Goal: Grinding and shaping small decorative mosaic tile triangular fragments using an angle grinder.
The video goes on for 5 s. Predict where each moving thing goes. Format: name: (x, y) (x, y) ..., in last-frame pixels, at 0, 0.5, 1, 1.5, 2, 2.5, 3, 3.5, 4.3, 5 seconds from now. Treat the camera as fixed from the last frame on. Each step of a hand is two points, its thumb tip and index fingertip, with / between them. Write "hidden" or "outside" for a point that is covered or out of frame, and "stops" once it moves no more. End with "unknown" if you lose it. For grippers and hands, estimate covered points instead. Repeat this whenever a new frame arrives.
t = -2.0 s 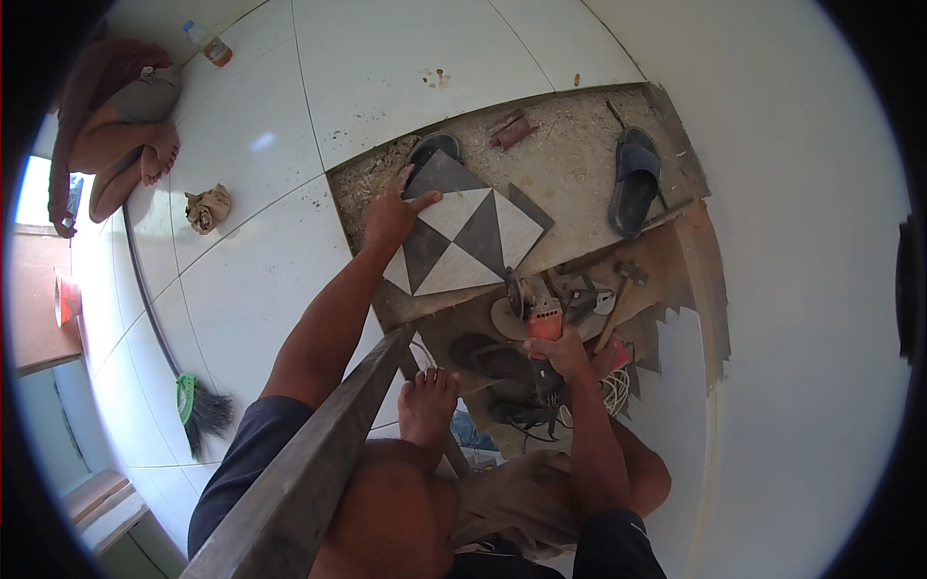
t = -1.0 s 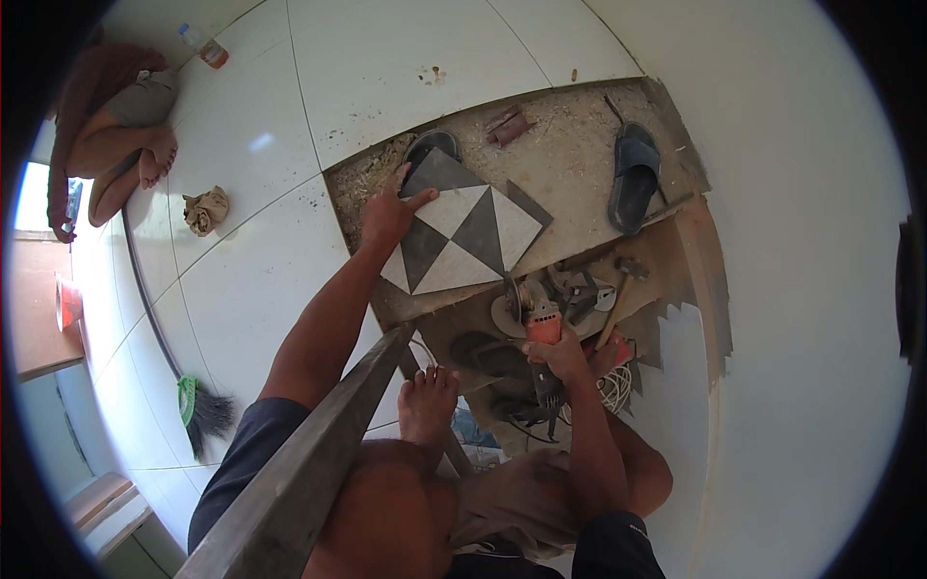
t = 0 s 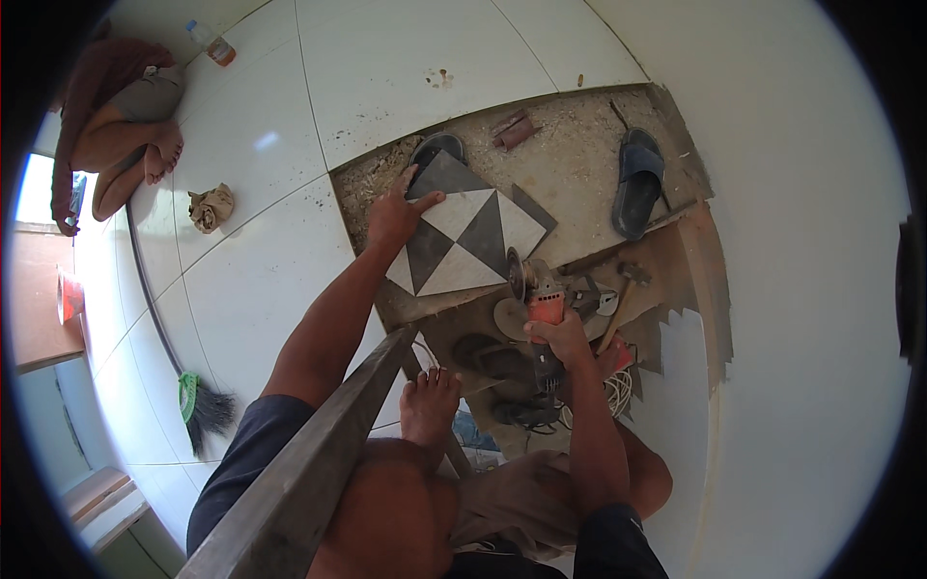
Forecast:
orange angle grinder: (545, 311) (543, 304) (543, 298) (541, 288) (539, 280) (536, 268) (534, 258) (533, 249) (530, 235) (533, 275)
right hand: (529, 326)/(536, 315) (528, 320)/(534, 308) (527, 314)/(533, 304) (524, 301)/(531, 293) (523, 292)/(531, 283) (521, 281)/(527, 272) (519, 271)/(525, 260) (517, 262)/(522, 250) (514, 248)/(521, 239) (519, 289)/(525, 276)

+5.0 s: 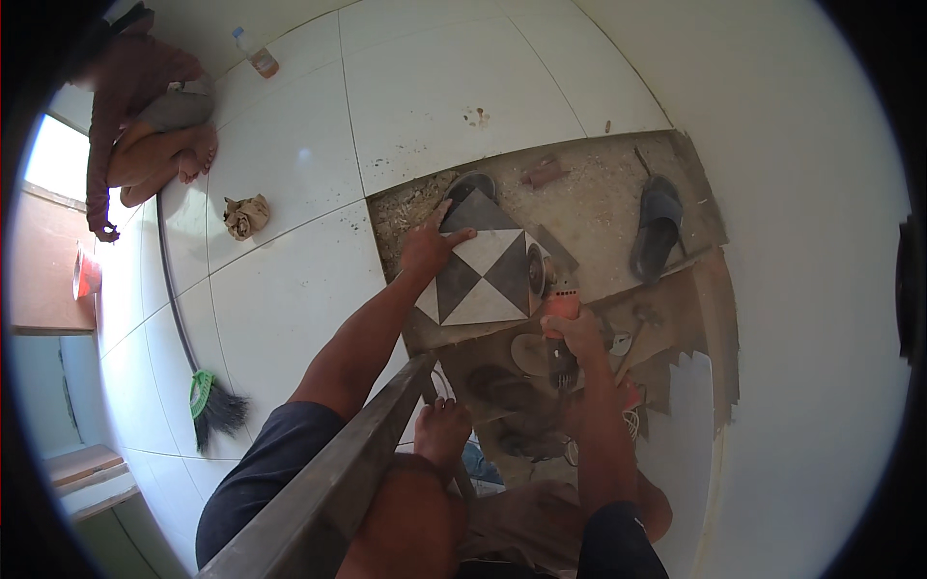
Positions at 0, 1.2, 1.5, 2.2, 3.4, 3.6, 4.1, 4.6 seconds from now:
orange angle grinder: (559, 308) (557, 345) (557, 339) (557, 318) (556, 292) (558, 290) (564, 290) (634, 370)
left hand: (477, 235)/(448, 202) (474, 237)/(443, 203) (474, 236)/(443, 203) (474, 237)/(444, 202) (475, 239)/(445, 205) (475, 238)/(445, 205) (472, 241)/(443, 209) (417, 296)/(389, 259)
right hand: (546, 321)/(552, 309) (542, 358)/(548, 348) (541, 354)/(548, 345) (541, 329)/(547, 325) (543, 303)/(550, 295) (544, 301)/(551, 292) (551, 302)/(555, 295) (626, 375)/(622, 368)

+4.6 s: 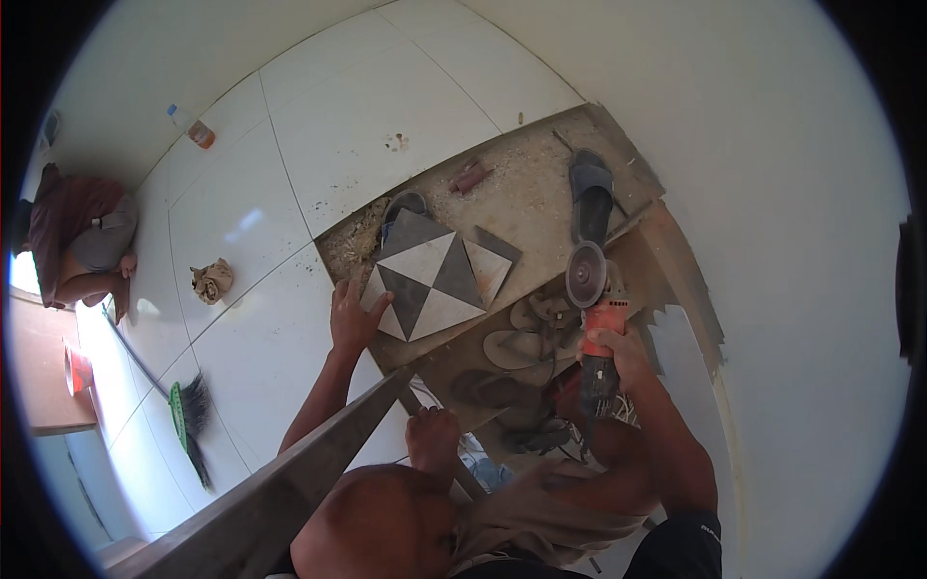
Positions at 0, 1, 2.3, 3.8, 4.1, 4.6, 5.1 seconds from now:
orange angle grinder: (601, 327) (640, 318) (561, 339) (530, 345) (531, 344) (530, 342) (530, 335)
left hand: (383, 312)/(351, 286) (364, 264)/(365, 265) (406, 254)/(407, 260) stops
right hand: (594, 333)/(590, 329) (646, 311)/(629, 315) (555, 351)/(551, 342) (519, 360)/(524, 345) (519, 361)/(524, 346) (518, 359)/(522, 345) (517, 350)/(523, 340)

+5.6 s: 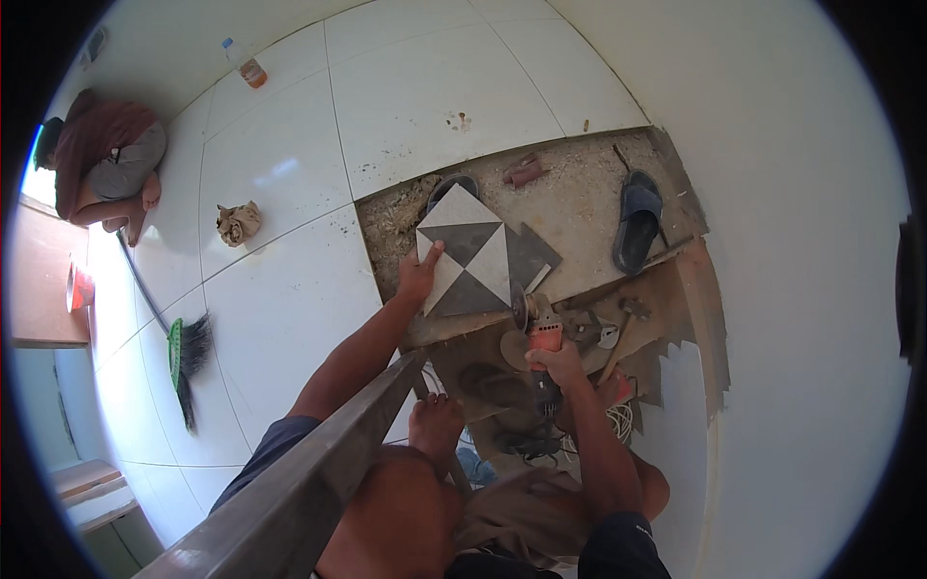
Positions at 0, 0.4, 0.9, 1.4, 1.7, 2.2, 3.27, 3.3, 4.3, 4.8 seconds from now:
orange angle grinder: (543, 342) (541, 354) (541, 346) (543, 336) (544, 333) (543, 329) (545, 322) (545, 321) (544, 309) (543, 303)
right hand: (529, 355)/(535, 347) (527, 368)/(534, 353) (528, 359)/(532, 350) (528, 347)/(533, 341) (527, 346)/(534, 341) (528, 343)/(535, 339) (529, 336)/(534, 330) (529, 336)/(534, 330) (529, 322)/(536, 318) (528, 316)/(533, 309)

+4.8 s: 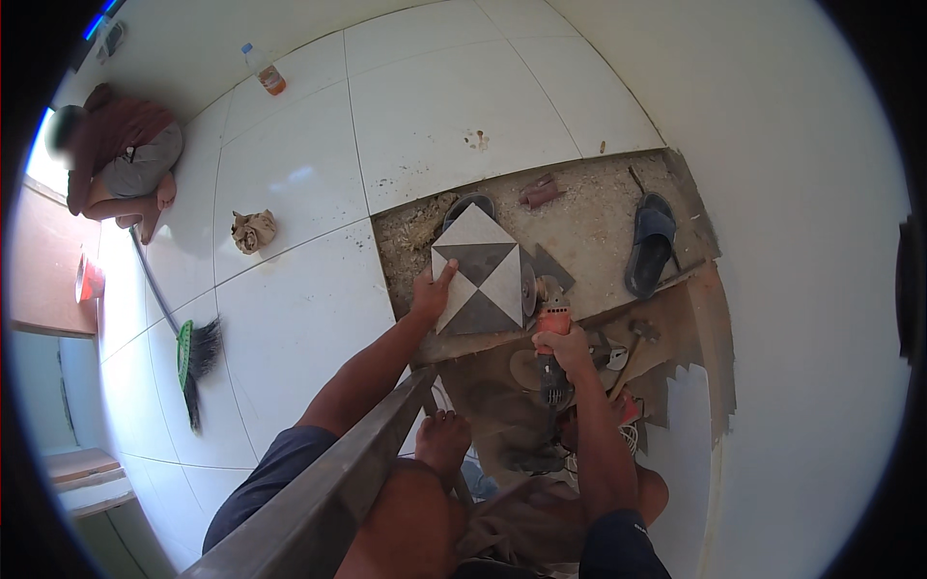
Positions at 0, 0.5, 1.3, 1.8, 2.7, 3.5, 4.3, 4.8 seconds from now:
orange angle grinder: (552, 326) (553, 321) (554, 313) (551, 305) (552, 300) (552, 295) stops
right hand: (537, 338)/(542, 330) (538, 334)/(543, 327) (539, 327)/(544, 319) (540, 317)/(545, 311) (539, 312)/(546, 306) (540, 307)/(545, 302) stops

